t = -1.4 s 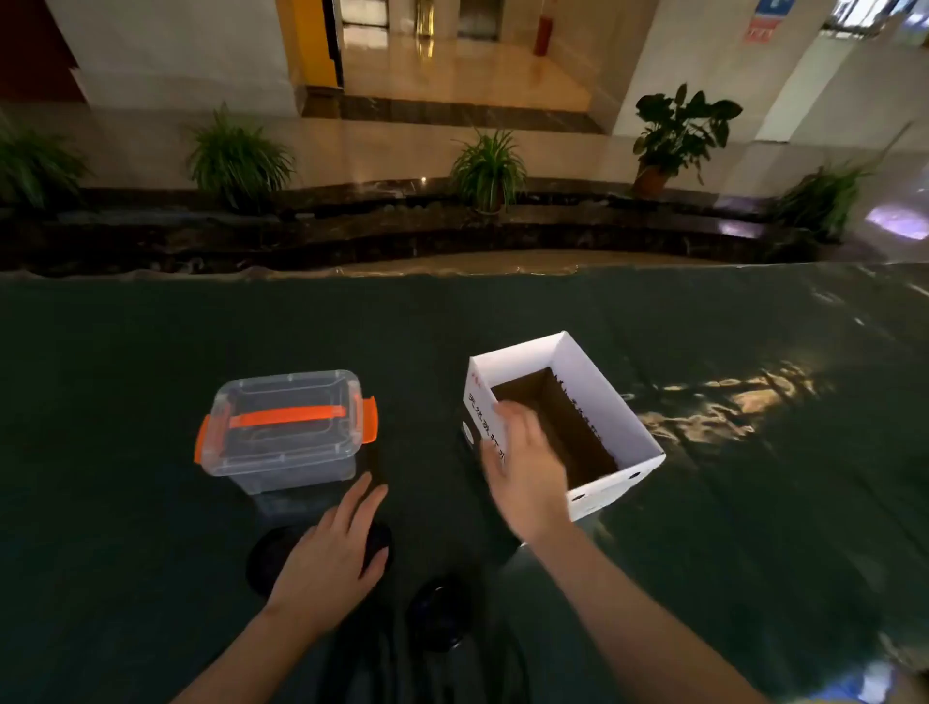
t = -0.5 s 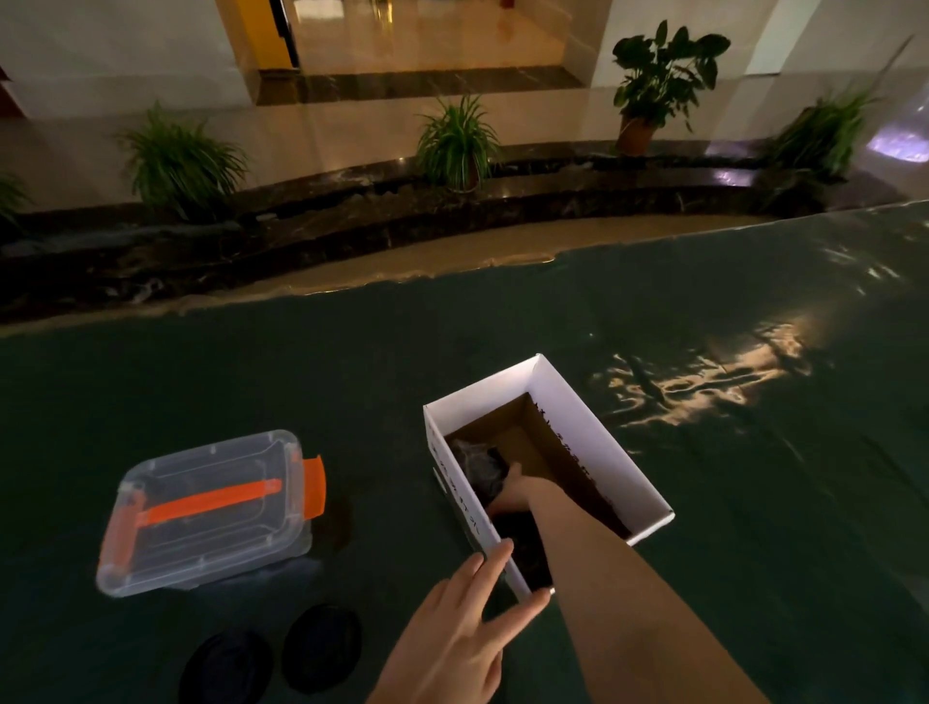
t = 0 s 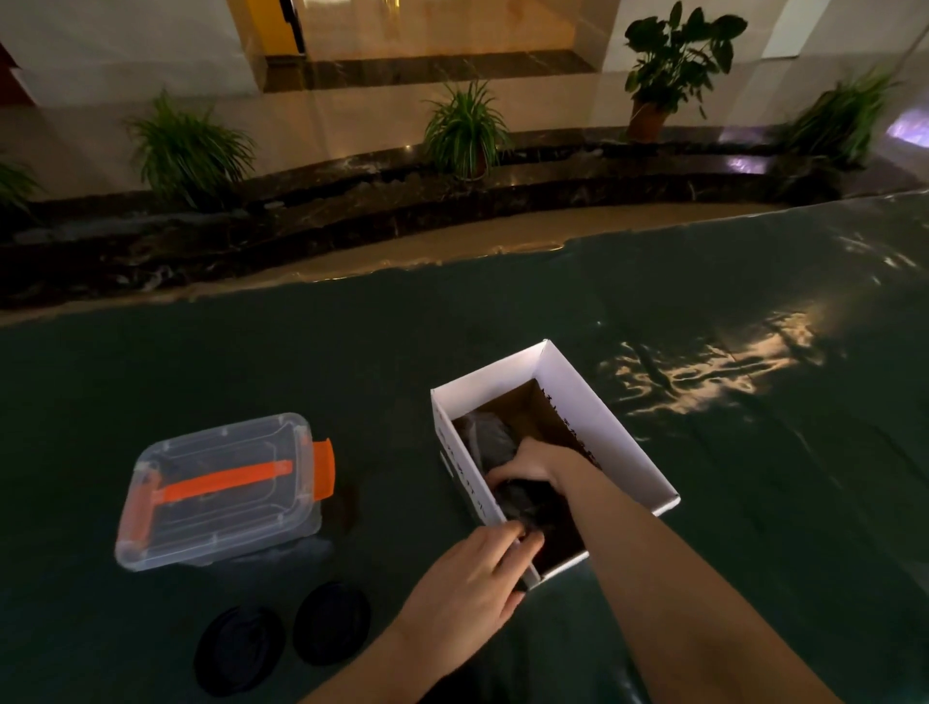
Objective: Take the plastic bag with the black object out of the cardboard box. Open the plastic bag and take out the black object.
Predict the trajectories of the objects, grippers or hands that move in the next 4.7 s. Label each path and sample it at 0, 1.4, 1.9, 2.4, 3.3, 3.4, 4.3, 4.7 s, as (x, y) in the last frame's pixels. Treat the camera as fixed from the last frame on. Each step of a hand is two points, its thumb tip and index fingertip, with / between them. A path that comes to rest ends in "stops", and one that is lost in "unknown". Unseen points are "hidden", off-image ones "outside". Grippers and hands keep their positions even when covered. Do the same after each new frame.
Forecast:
white cardboard box: (544, 457) (429, 346) stops
clear plastic bag: (504, 467) (514, 527) (496, 583) (492, 595) (499, 639) (501, 641) (538, 569) (549, 588)
left hand: (527, 626)/(545, 559) (502, 376)/(499, 342) (439, 696)/(445, 650) outside outside/(481, 694) outside (438, 502)/(511, 541) (492, 572)/(492, 499)
right hand: (476, 482)/(508, 462) (526, 570)/(539, 472) (500, 625)/(490, 540) (478, 619)/(484, 557) (536, 563)/(541, 514) (522, 556)/(539, 496) (591, 650)/(578, 660) (583, 674)/(575, 676)

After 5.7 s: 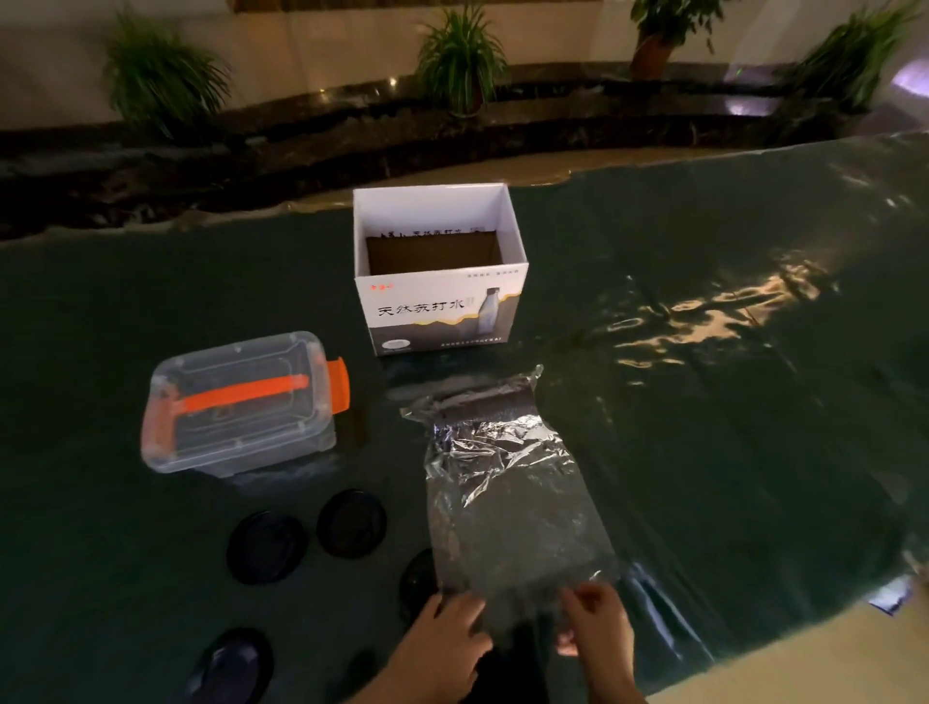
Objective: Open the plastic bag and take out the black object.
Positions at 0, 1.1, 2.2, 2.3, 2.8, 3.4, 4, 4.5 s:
clear plastic bag: (508, 496) (510, 498) (510, 498) (510, 498) (510, 498) (507, 477) (487, 465) (490, 463)
clear box lid with orange handle: (239, 395) (238, 395) outside outside (56, 678) stops
left hand: outside/(466, 673) (243, 413)/(252, 382) (69, 624)/(5, 639) (80, 643)/(30, 650) (314, 581)/(321, 560) (492, 623)/(502, 553) (490, 610)/(505, 522) (488, 603)/(502, 517)
right hand: (553, 595)/(560, 601) (522, 582)/(503, 529) (524, 607)/(500, 545) (529, 606)/(501, 547) (533, 604)/(507, 550) (516, 563)/(508, 507) (448, 447)/(454, 399) (437, 447)/(451, 402)

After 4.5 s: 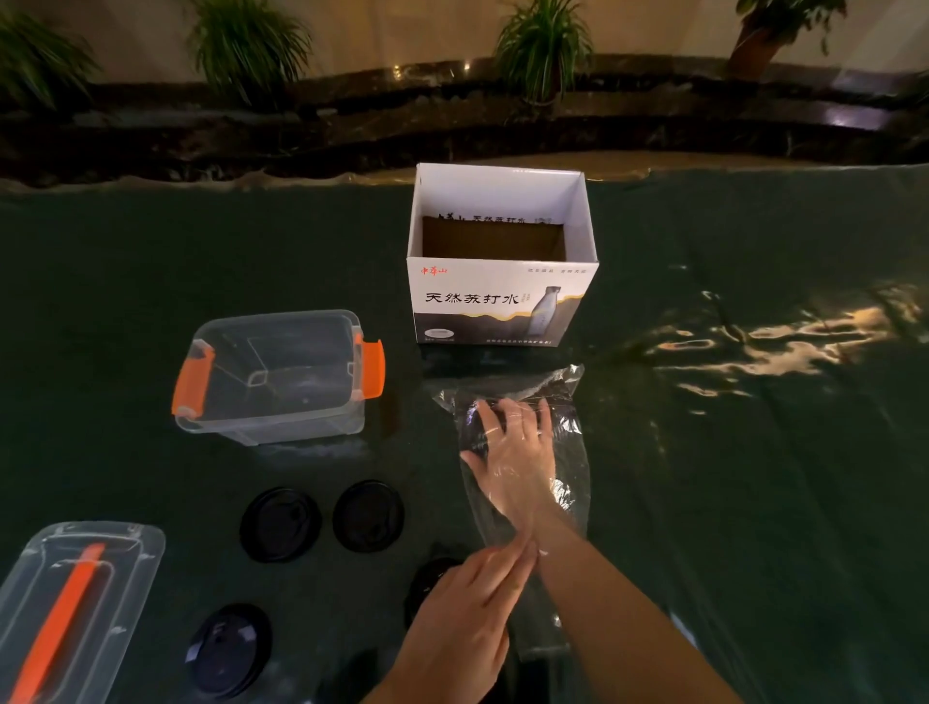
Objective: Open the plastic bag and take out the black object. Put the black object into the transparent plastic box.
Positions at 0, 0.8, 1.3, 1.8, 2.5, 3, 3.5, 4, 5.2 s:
clear plastic bag: (523, 479) (540, 495) (538, 500) (535, 495) (534, 470) stops
stack of black cup lids: hidden (516, 496) (509, 498) (538, 585) (492, 600) (246, 398) (233, 363) (245, 395) (260, 400)
left hand: (504, 641)/(532, 548) (494, 638)/(523, 559) (490, 645)/(520, 561) (488, 639)/(518, 559) (423, 561)/(446, 557) (285, 404)/(259, 369) (240, 386)/(230, 339) (237, 399)/(241, 361) (266, 374)/(279, 374)
right hand: (468, 452)/(489, 405) (498, 523)/(528, 489) (486, 512)/(536, 462) (510, 612)/(542, 544) (474, 626)/(495, 519) (245, 440)/(278, 348) (244, 392)/(274, 340) (279, 395)/(269, 386) (378, 431)/(350, 417)

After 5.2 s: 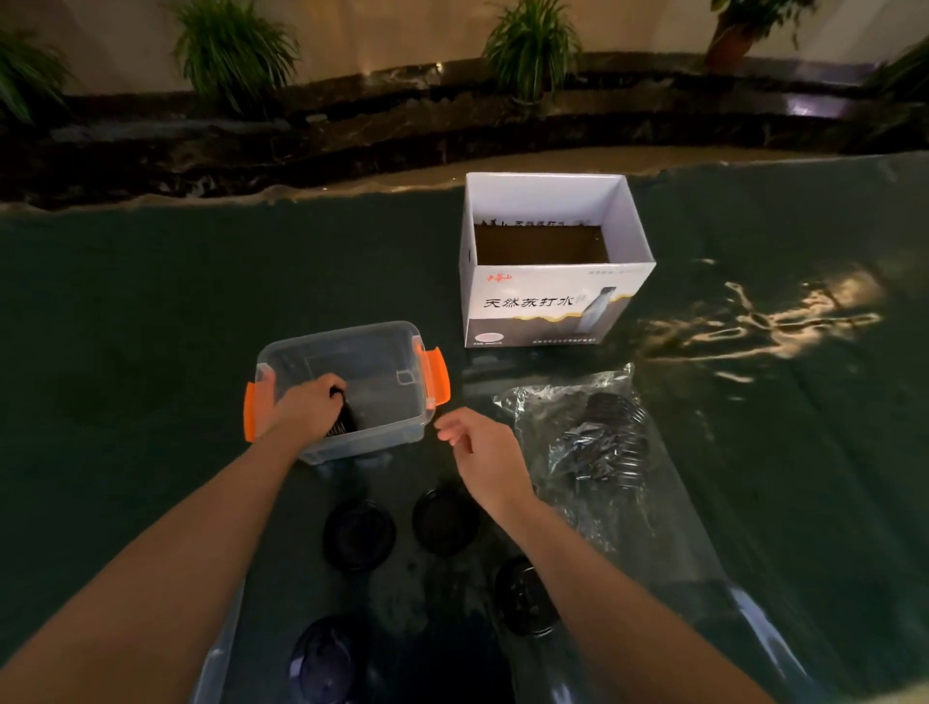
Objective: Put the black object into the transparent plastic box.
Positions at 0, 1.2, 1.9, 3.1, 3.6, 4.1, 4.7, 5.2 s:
clear plastic bag: (610, 486) (601, 501) (594, 496) (594, 500) (600, 505) (600, 499) (609, 475) (609, 475)
stack of black cup lids: (334, 415) (308, 419) stops
stack of black cup lids: hidden hidden hidden (607, 467) (627, 535) (668, 660) (475, 455) (364, 368)
left hand: (335, 389)/(344, 388) (642, 470)/(628, 437) (606, 420)/(602, 397) (610, 431)/(608, 401) (626, 459)/(631, 434) (596, 498)/(595, 463) (444, 417)/(452, 428) (312, 378)/(327, 372)
right hand: (465, 438)/(437, 426) (608, 508)/(634, 456) (621, 487)/(623, 420) (612, 504)/(615, 447) (622, 564)/(619, 500) (672, 697)/(654, 599) (458, 489)/(459, 410) (352, 371)/(368, 327)

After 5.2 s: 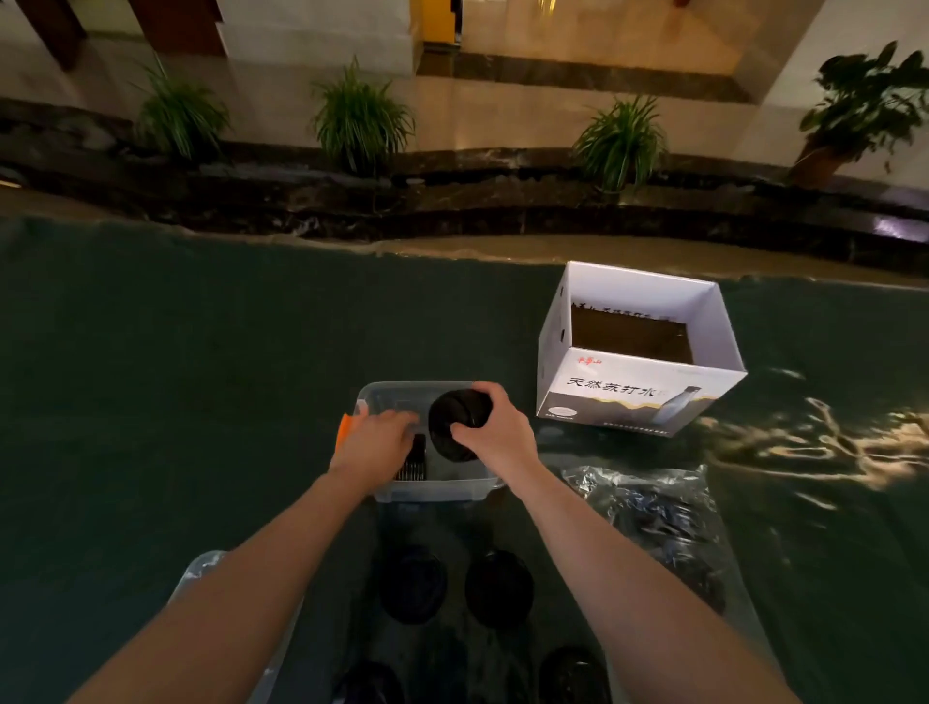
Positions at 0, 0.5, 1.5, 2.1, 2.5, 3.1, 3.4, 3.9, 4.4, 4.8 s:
clear plastic bag: (675, 559) (675, 559) (675, 559) (675, 559) (675, 559) (671, 614) (665, 608) (674, 604) (676, 601) (683, 608)
stack of black cup lids: (460, 424) (431, 454) (435, 470) (427, 465) stops
stack of black cup lids: (660, 523) (660, 523) (660, 523) (660, 523) (660, 523) (660, 523) (660, 523) (667, 510) (660, 506) (664, 587)
left hand: (409, 423)/(419, 419) (408, 454)/(416, 437) (448, 484)/(445, 443) (455, 468)/(451, 445) (467, 451)/(453, 432) (672, 561)/(665, 521) (681, 528)/(686, 489) (667, 514)/(674, 487) (653, 499)/(663, 469) (648, 527)/(652, 493)
right hand: (450, 425)/(469, 387) (422, 448)/(445, 422) (433, 449)/(427, 447) (592, 582)/(565, 563) outside (651, 636)/(680, 592) (664, 614)/(669, 587) (697, 573)/(707, 505) (696, 551)/(677, 496) (694, 657)/(680, 600)

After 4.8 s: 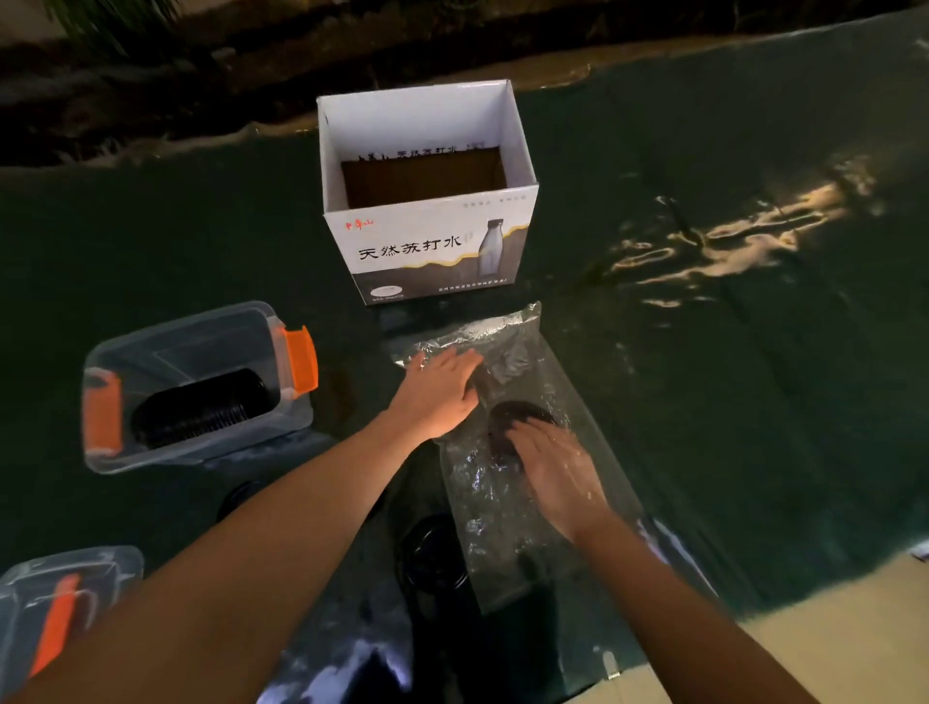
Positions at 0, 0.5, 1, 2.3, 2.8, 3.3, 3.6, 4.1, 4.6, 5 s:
clear plastic bag: (515, 450) (517, 448) (513, 421) stops
stack of black cup lids: (518, 431) (549, 581) (472, 451) (233, 465) (230, 441) (233, 388) (259, 345) (256, 396) (265, 402) (268, 396)
left hand: (473, 385)/(478, 349) (475, 424)/(474, 381) (411, 432)/(435, 423) (204, 512)/(155, 405) (201, 481)/(165, 404) (201, 410)/(164, 350) (215, 374)/(202, 325) (214, 408)/(221, 367) (223, 410)/(230, 366) (233, 398)/(239, 364)
right hand: (537, 486)/(517, 442) (559, 657)/(535, 587) (446, 501)/(459, 463) (171, 467)/(168, 435) (151, 421)/(143, 400) (130, 352)/(173, 359) (188, 339)/(214, 327) (233, 377)/(257, 367) (244, 373)/(248, 376) (248, 377)/(246, 382)

